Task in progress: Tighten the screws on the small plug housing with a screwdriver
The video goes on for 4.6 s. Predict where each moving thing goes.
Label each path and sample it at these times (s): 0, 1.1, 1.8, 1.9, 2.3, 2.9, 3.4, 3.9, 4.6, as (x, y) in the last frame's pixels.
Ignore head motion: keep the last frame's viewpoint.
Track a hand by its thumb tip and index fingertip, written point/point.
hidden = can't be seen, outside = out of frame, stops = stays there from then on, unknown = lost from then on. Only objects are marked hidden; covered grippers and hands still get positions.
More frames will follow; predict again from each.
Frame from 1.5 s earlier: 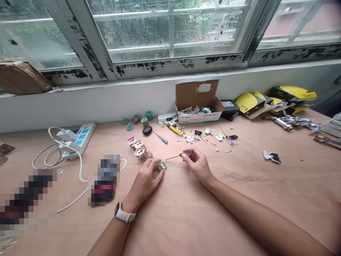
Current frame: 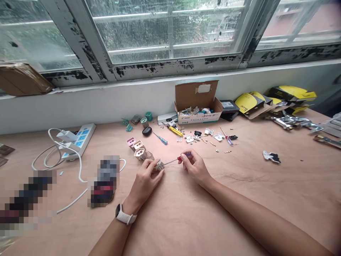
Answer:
right hand: (181, 154)/(181, 156) (179, 157)/(181, 162) (179, 158)/(179, 155) (179, 158)/(179, 156) (179, 159)/(179, 153) (178, 163)/(179, 155) (178, 160)/(180, 155) stops

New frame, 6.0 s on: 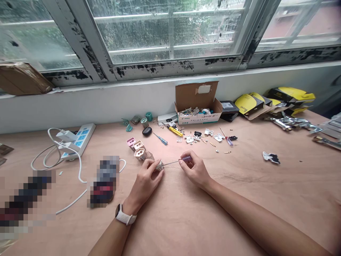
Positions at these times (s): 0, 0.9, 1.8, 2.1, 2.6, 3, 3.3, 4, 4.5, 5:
small grey plug housing: (160, 166) (157, 164) (159, 167) (159, 167) (160, 167) (160, 164) (158, 163) stops
left hand: (161, 169)/(162, 159) (159, 167)/(159, 158) (162, 169)/(162, 160) (161, 169)/(162, 160) (163, 169)/(163, 161) (162, 168)/(162, 161) (162, 167)/(159, 164) (159, 164)/(153, 162) (159, 164)/(153, 163) (160, 165)/(154, 168)
right hand: (180, 160)/(182, 160) (179, 163)/(182, 163) (181, 165)/(182, 164) (181, 165)/(182, 164) (181, 165)/(183, 164) (180, 159)/(182, 160) (179, 160)/(180, 160) (176, 164)/(177, 164) (175, 166)/(173, 167) (175, 166)/(173, 168)

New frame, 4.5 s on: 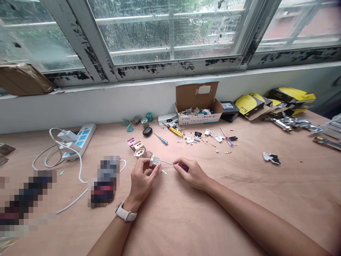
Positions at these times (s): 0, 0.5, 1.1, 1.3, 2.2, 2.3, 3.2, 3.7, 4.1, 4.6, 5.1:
screwdriver with red and purple handle: (174, 164) (174, 165) (173, 170) (173, 170) (171, 176) (171, 177) (168, 188) (170, 180) stops
small grey plug housing: (155, 161) (157, 162) (158, 169) (157, 170) (158, 173) (158, 173) (159, 177) (154, 172) (151, 170) (147, 167) (149, 168)
left hand: (159, 164)/(154, 163) (160, 165)/(154, 168) (155, 164)/(160, 162) (158, 164)/(160, 164) (159, 166)/(160, 167) (159, 166)/(160, 168) (161, 167)/(161, 170) (154, 163)/(156, 164) (153, 163)/(155, 161) (148, 160)/(149, 157) (150, 160)/(151, 157)
right hand: (175, 166)/(173, 167) (176, 166)/(173, 169) (176, 172)/(174, 174) (176, 172)/(174, 174) (172, 177)/(176, 185) (172, 178)/(177, 187) (170, 187)/(175, 195) (172, 181)/(176, 189) stops

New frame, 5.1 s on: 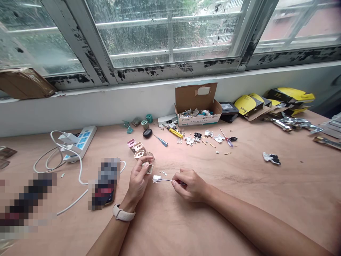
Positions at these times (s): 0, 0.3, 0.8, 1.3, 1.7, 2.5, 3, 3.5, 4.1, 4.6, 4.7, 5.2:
screwdriver with red and purple handle: (172, 181) (172, 182) (172, 184) (171, 185) (171, 185) (171, 179) (172, 176) (174, 173) (174, 174) (176, 174) (175, 174) (177, 163)
left hand: (150, 162)/(152, 159) (155, 166)/(155, 157) (157, 169)/(155, 155) (152, 172)/(153, 154) (152, 171)/(153, 155) (153, 169)/(158, 167) (161, 179)/(162, 170) (159, 177)/(160, 171) (158, 177)/(160, 171) (159, 178)/(161, 174) (158, 177)/(160, 173) (156, 176)/(158, 172)
right hand: (174, 181)/(176, 189) (174, 183)/(176, 189) (174, 185)/(177, 190) (174, 186)/(177, 191) (173, 186)/(177, 192) (172, 180)/(172, 181) (173, 177)/(174, 178) (175, 174)/(176, 175) (176, 173)/(177, 175) (178, 174)/(179, 175) (178, 174)/(179, 175) (177, 163)/(178, 165)

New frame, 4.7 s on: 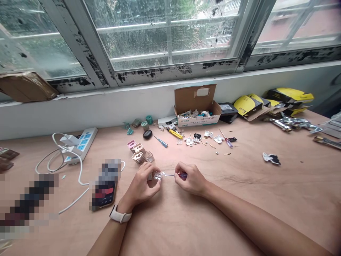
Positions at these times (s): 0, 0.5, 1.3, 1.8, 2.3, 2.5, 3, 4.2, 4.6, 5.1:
screwdriver with red and purple handle: (175, 175) (177, 164) (176, 166) (173, 167) (173, 168) (173, 168) (173, 170) (175, 168) stops
white plug insert: (158, 176) (155, 175) (154, 170) hidden hidden hidden hidden hidden hidden hidden
left hand: (158, 178)/(160, 174) (156, 176)/(158, 173) (155, 171)/(157, 164) (155, 171)/(160, 162) (155, 172)/(161, 162) (155, 172)/(161, 162) stops
right hand: (177, 175)/(178, 176) (176, 164)/(177, 166) (175, 164)/(177, 168) (172, 166)/(172, 169) (173, 166)/(173, 169) (173, 167)/(173, 169) (174, 169)/(172, 168) (176, 166)/(175, 159) stops

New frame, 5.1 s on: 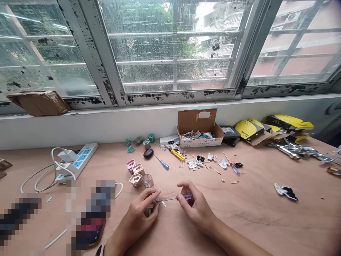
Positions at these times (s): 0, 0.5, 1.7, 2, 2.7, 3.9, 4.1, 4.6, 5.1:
right hand: (177, 194)/(176, 189) (178, 193)/(176, 187) (177, 195)/(177, 190) (178, 194)/(177, 190) (177, 194)/(177, 192) (177, 195)/(177, 196) (177, 195)/(178, 196) (178, 195)/(179, 197) (179, 197)/(180, 200)

